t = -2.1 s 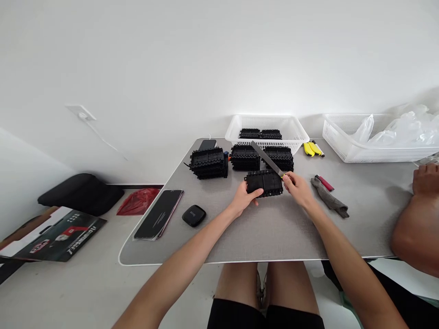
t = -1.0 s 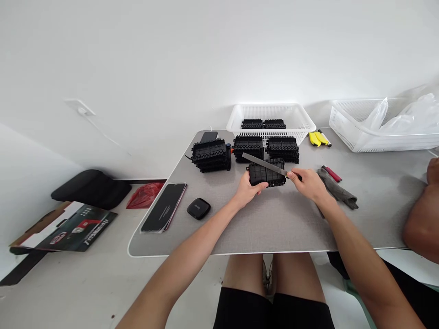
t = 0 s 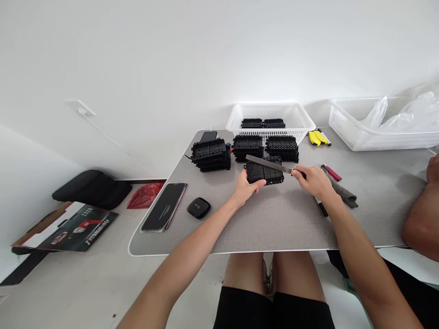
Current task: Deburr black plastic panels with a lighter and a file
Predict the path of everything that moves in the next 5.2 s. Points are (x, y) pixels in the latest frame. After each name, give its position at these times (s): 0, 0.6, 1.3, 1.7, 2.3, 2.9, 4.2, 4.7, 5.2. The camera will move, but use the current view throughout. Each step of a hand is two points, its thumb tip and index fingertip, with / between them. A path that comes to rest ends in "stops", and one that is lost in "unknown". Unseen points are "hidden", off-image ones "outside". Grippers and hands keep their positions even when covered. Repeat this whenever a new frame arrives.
right hand: (290, 173)/(295, 180) (289, 173)/(295, 182) (289, 172)/(295, 182) (291, 171)/(297, 181) (294, 169)/(299, 180) (290, 172)/(297, 182) (292, 171)/(298, 181) (296, 170)/(298, 176) (298, 168)/(301, 177)

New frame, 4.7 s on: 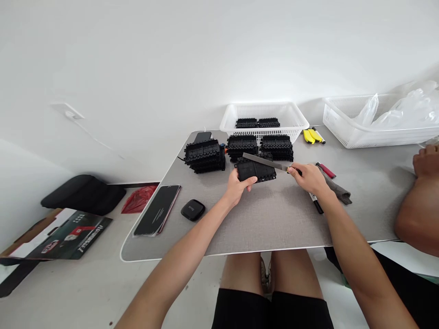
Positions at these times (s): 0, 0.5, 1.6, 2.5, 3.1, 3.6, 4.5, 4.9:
flat metal file with black and yellow handle: (275, 165) (281, 162) (282, 159) (277, 164) (281, 159) stops
right hand: (290, 169)/(293, 175) (293, 167)/(296, 176) (294, 165)/(302, 177) (292, 168)/(299, 177) (294, 165)/(302, 176) (292, 166)/(300, 177) stops

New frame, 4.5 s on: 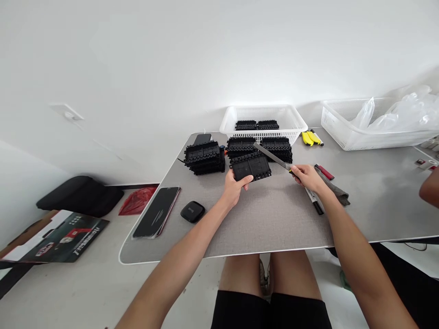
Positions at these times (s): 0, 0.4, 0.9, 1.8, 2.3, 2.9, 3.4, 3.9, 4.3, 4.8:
black plastic panel: (251, 167) (250, 167) (250, 166) (250, 165) (268, 173) (264, 171) (263, 170) (262, 169) stops
flat metal file with black and yellow handle: (281, 162) (281, 161) (281, 161) (283, 157) (290, 150) (278, 152) (266, 163) (268, 161) (272, 159) (274, 156)
left hand: (254, 176)/(243, 172) (254, 176)/(243, 171) (253, 175)/(242, 171) (254, 175)/(243, 172) (263, 184)/(263, 174) (262, 181)/(256, 172) (262, 180)/(254, 170) (261, 180)/(254, 170) stops
right hand: (291, 166)/(297, 179) (292, 166)/(298, 178) (292, 166)/(298, 179) (292, 163)/(295, 176) (284, 167)/(286, 169) (286, 164)/(287, 167) (277, 172)/(282, 176) (279, 172)/(284, 175) (282, 170)/(285, 172) (283, 168)/(287, 169)

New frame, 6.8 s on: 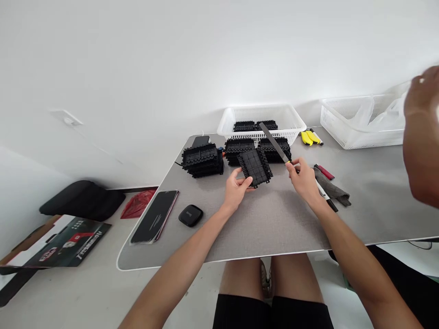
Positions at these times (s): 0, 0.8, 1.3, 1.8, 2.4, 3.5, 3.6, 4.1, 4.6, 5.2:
black plastic panel: (254, 168) (263, 174) (264, 180) (256, 174) (256, 175) (254, 173) (254, 174) (254, 173) (252, 171) (251, 171)
flat metal file with black and yellow handle: (280, 152) (283, 149) (276, 152) (266, 163) (263, 171) (270, 166) (264, 171) (266, 170) (272, 167) (270, 168)
left hand: (254, 177)/(247, 169) (257, 181)/(255, 174) (264, 189)/(261, 177) (259, 183)/(252, 172) (258, 183)/(250, 173) (256, 182)/(249, 173) (256, 182)/(249, 173) (256, 181)/(249, 173) stops
right hand: (286, 164)/(290, 168) (279, 170)/(285, 168) (279, 171)/(283, 169) (279, 172)/(282, 178) (277, 176)/(284, 186) (281, 173)/(288, 183) (278, 175)/(286, 185) (280, 175)/(288, 185) (283, 173)/(291, 183) (284, 173)/(289, 182)

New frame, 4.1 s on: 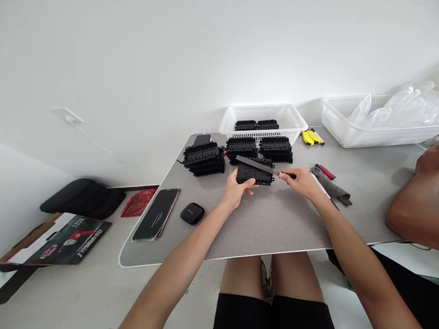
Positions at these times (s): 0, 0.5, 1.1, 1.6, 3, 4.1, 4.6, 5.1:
black plastic panel: (255, 172) (253, 170) (252, 170) (252, 170) (251, 169) (250, 169) (260, 169) (270, 182)
flat metal file with black and yellow handle: (268, 169) (273, 166) (272, 167) (276, 167) (273, 161) (272, 163) (280, 153) (294, 148)
left hand: (257, 180)/(250, 172) (256, 179)/(248, 171) (255, 178)/(248, 172) (255, 178)/(248, 172) (255, 177)/(245, 169) (254, 177)/(244, 170) (260, 181)/(252, 168) (264, 183)/(265, 178)
right hand: (281, 174)/(289, 184) (284, 172)/(292, 182) (285, 172)/(290, 181) (290, 172)/(291, 177) (286, 169)/(291, 178) (285, 169)/(289, 178) (279, 177)/(286, 176) (284, 169)/(292, 168)

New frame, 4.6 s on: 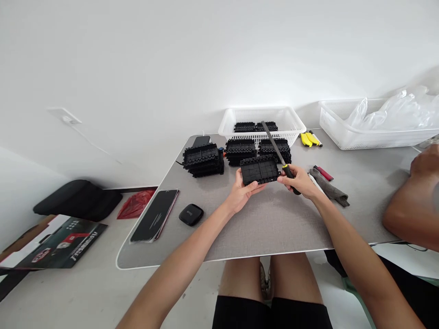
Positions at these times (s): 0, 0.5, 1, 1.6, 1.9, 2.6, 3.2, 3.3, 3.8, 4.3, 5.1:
black plastic panel: (259, 170) (270, 183) (262, 176) (259, 175) (259, 174) (257, 172) (254, 171) (255, 171) (254, 170) (253, 170) (264, 178)
flat metal file with black and yellow handle: (279, 154) (292, 149) (267, 164) (268, 164) (267, 165) (266, 168) (272, 162) (269, 162) (269, 166) (269, 165) (285, 153)
left hand: (259, 183)/(252, 169) (263, 185)/(265, 179) (260, 181)/(257, 173) (257, 179)/(254, 172) (256, 178)/(253, 171) (255, 177)/(252, 170) (254, 176)/(250, 170) (254, 176)/(250, 170) (254, 176)/(249, 170) (253, 176)/(248, 170) (260, 183)/(255, 175)
right hand: (278, 178)/(285, 177) (283, 171)/(291, 169) (280, 171)/(280, 180) (280, 172)/(284, 181) (279, 172)/(280, 182) (277, 173)/(276, 184) (282, 170)/(288, 182) (281, 171)/(285, 182) (278, 171)/(276, 182) (279, 171)/(281, 183) (279, 172)/(284, 173)

